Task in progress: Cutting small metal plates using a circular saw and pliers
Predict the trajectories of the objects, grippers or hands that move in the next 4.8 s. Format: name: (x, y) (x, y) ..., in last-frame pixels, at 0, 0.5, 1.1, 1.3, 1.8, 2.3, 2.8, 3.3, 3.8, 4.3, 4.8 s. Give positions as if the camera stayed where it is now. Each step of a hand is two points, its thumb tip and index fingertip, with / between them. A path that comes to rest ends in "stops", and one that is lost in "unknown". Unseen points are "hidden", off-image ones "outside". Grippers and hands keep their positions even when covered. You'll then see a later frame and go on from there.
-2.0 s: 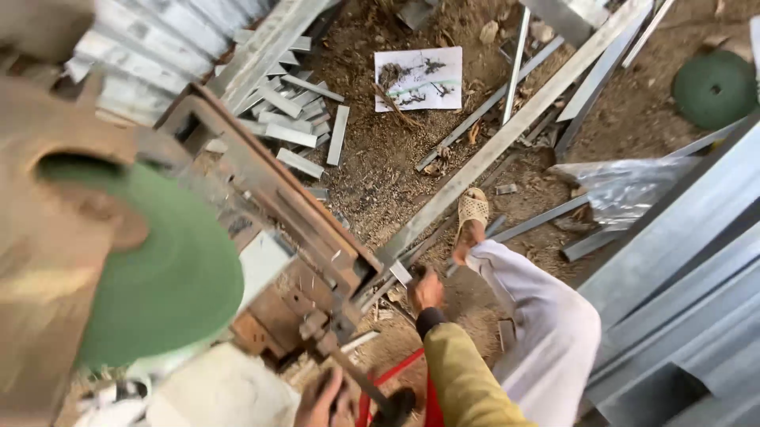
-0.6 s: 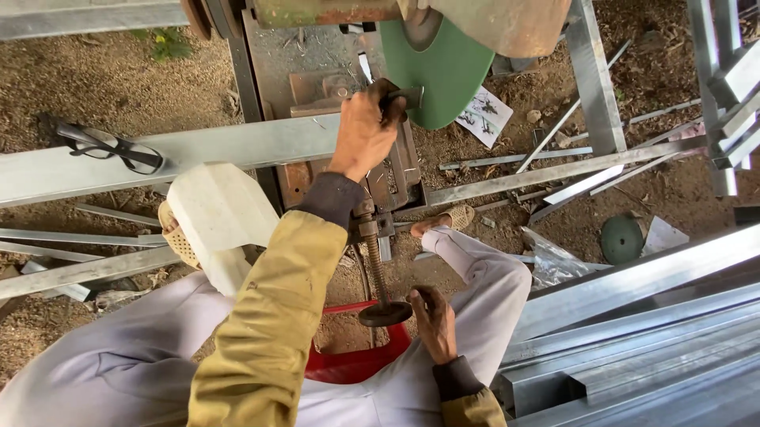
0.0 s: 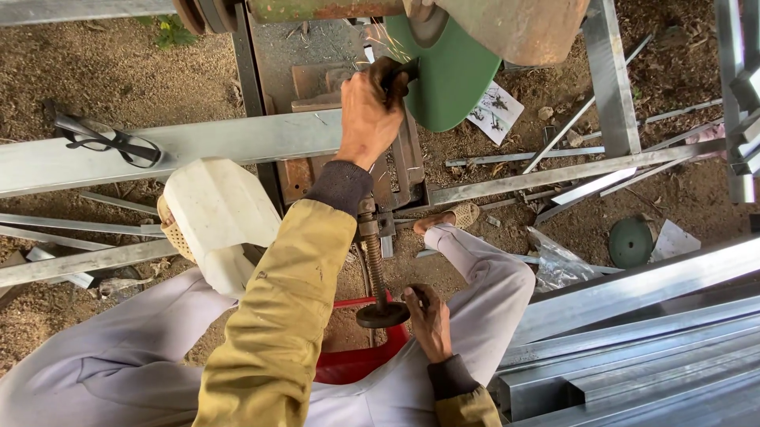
small flat metal plate: (404, 71) (406, 68) (370, 78) (366, 97) (384, 154) (412, 186) (411, 84) (403, 70) (387, 81) (404, 85) (276, 239)
small grey metal strips: hidden hidden hidden hidden (448, 252) (458, 210) (448, 260) (437, 290) (439, 290) (423, 282) (422, 285)
left hand: (401, 74)/(405, 82) (405, 70)/(407, 80) (378, 84)/(366, 87) (376, 101)/(374, 111) (379, 150)/(396, 131) (420, 202)/(418, 180) (410, 89)/(410, 87) (408, 75)/(406, 71) (396, 87)/(389, 91) (413, 103)/(416, 91) (283, 240)/(282, 244)
right hand: (407, 290)/(405, 292) (407, 289)/(404, 293) (409, 293)/(404, 298) (405, 295)/(402, 296) (434, 236)/(428, 227) (432, 198)/(426, 186) (433, 253)/(428, 248) (422, 282)/(413, 279) (426, 283)/(416, 280) (409, 274)/(403, 277) (408, 273)/(410, 271)

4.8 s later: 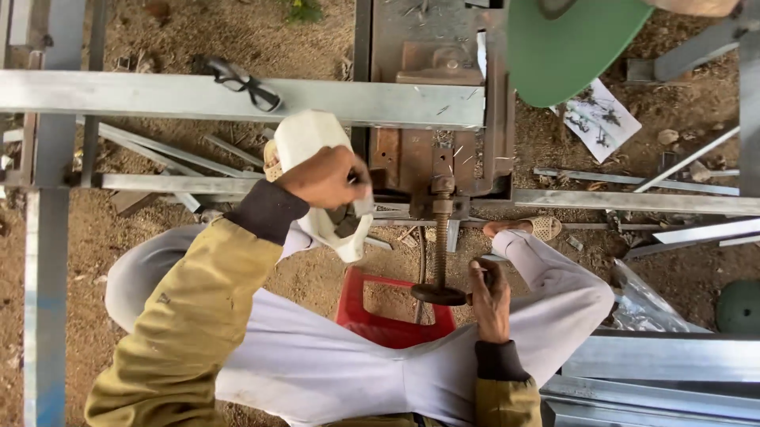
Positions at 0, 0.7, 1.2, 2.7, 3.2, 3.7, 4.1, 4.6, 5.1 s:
small flat metal plate: (360, 190) (384, 217) (396, 216) (524, 47) (516, 59) (507, 115) (491, 138) (485, 113) (499, 78)
small grey metal strips: (486, 275) (464, 248) (521, 252) (489, 269) (486, 272) (482, 276) (516, 236) (505, 215) (476, 234)
left hand: (366, 191)/(364, 196) (385, 212)/(387, 207) (400, 228)/(399, 231) (514, 60)/(540, 44) (509, 68)/(515, 79) (502, 119)/(505, 120) (490, 146)/(492, 145) (487, 113)/(489, 116) (495, 80)/(495, 78)
right hand: (474, 259)/(475, 260) (451, 232)/(442, 234) (511, 241)/(508, 223) (485, 261)/(476, 247) (482, 261)/(469, 252) (471, 257)/(464, 257) (512, 221)/(494, 217) (497, 198)/(484, 184) (464, 217)/(450, 217)

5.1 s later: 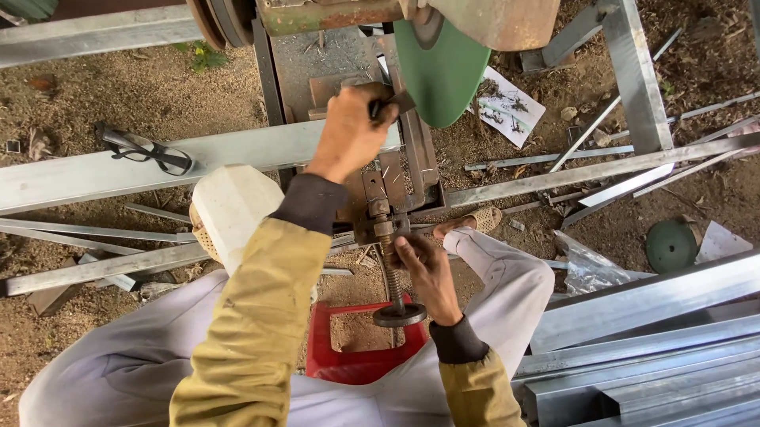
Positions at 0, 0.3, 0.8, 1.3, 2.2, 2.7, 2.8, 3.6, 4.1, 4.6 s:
small flat metal plate: (397, 104) (418, 94) (417, 90) (399, 77) (300, 246) (344, 228) (360, 229) (417, 95) (412, 83) (411, 78)
small grey metal strips: (416, 251) (413, 277) (412, 281) (415, 283) (413, 280) (395, 236) (399, 244) (423, 291) (422, 297) (424, 300)
left hand: (393, 107)/(393, 105) (420, 107)/(423, 105) (419, 108)/(424, 96) (398, 85)/(409, 77) (302, 190)/(340, 210) (355, 219)/(350, 180) (376, 256)/(375, 193) (415, 102)/(416, 105) (399, 103)/(412, 92) (408, 87)/(419, 86)
right hand: (399, 239)/(389, 239) (398, 263)/(390, 265) (394, 270)/(389, 273) (398, 278)/(391, 276) (403, 269)/(393, 265) (370, 231)/(366, 227) (376, 221)/(373, 221) (430, 272)/(410, 276) (430, 273)/(408, 279) (429, 277)/(409, 282)

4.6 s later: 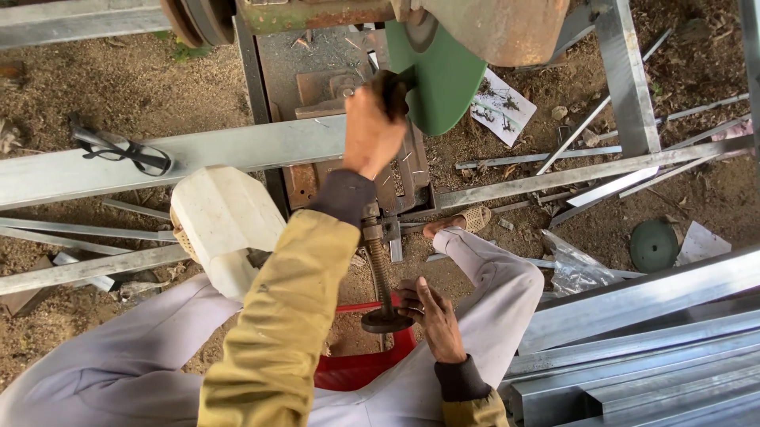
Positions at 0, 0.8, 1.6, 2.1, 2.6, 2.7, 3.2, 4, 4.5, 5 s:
small flat metal plate: (401, 81) (407, 112) (366, 120) (401, 94) (400, 79) (401, 76) (391, 73) (282, 245) (322, 252) (354, 118)
small grey metal strips: (416, 306) (418, 307) (418, 306) (417, 306) (416, 307) (417, 306) (418, 307) (416, 309) (405, 281) (389, 242)
left hand: (398, 90)/(410, 89) (398, 128)/(404, 128) (370, 139)/(373, 122) (394, 109)/(388, 83) (387, 106)/(388, 78) (390, 106)/(376, 82) (395, 84)/(398, 73) (297, 262)/(276, 245) (313, 186)/(353, 195) (350, 124)/(355, 114)
right hand: (421, 283)/(400, 287) (422, 286)/(405, 289) (421, 287)/(404, 287) (418, 288)/(403, 288) (417, 286)/(402, 287) (417, 285)/(402, 287) (419, 288)/(403, 288) (413, 284)/(404, 287) (333, 255)/(332, 233) (372, 228)/(364, 215)

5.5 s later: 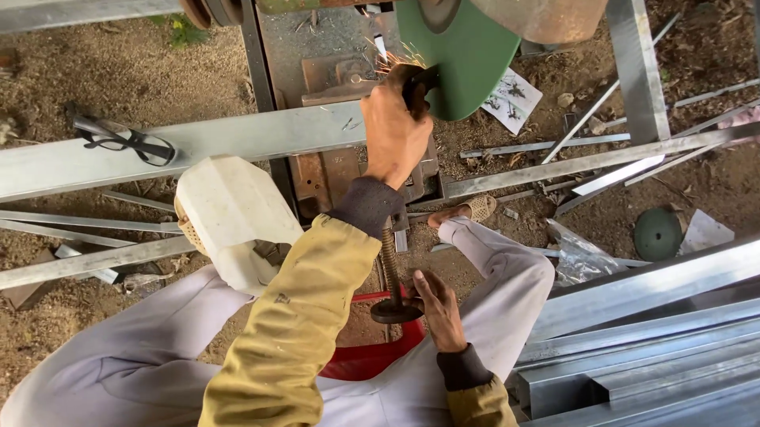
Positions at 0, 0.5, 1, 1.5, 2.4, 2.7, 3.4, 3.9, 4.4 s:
small flat metal plate: (424, 79) (421, 60) (390, 94) (397, 75) (417, 53) (418, 100) (386, 107) (423, 83) (416, 108)
left hand: (419, 96)/(432, 83) (419, 80)/(428, 64) (395, 101)/(387, 94) (396, 86)/(405, 80) (411, 62)/(425, 56) (418, 111)/(419, 102) (399, 110)/(394, 98) (416, 103)/(434, 98) (417, 114)/(418, 96)

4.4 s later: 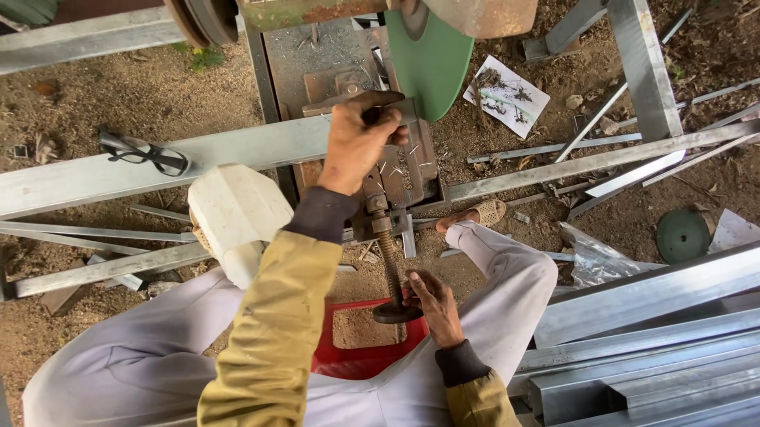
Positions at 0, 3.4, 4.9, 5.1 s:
small flat metal plate: (401, 111) hidden (380, 111) (405, 89)
small grey metal strips: (422, 292) outside hidden hidden
left hand: (402, 117)/(404, 101) (461, 304)/(457, 304) (384, 120)/(383, 107) (397, 96)/(403, 91)
right hand: (411, 272)/(404, 279) outside unknown

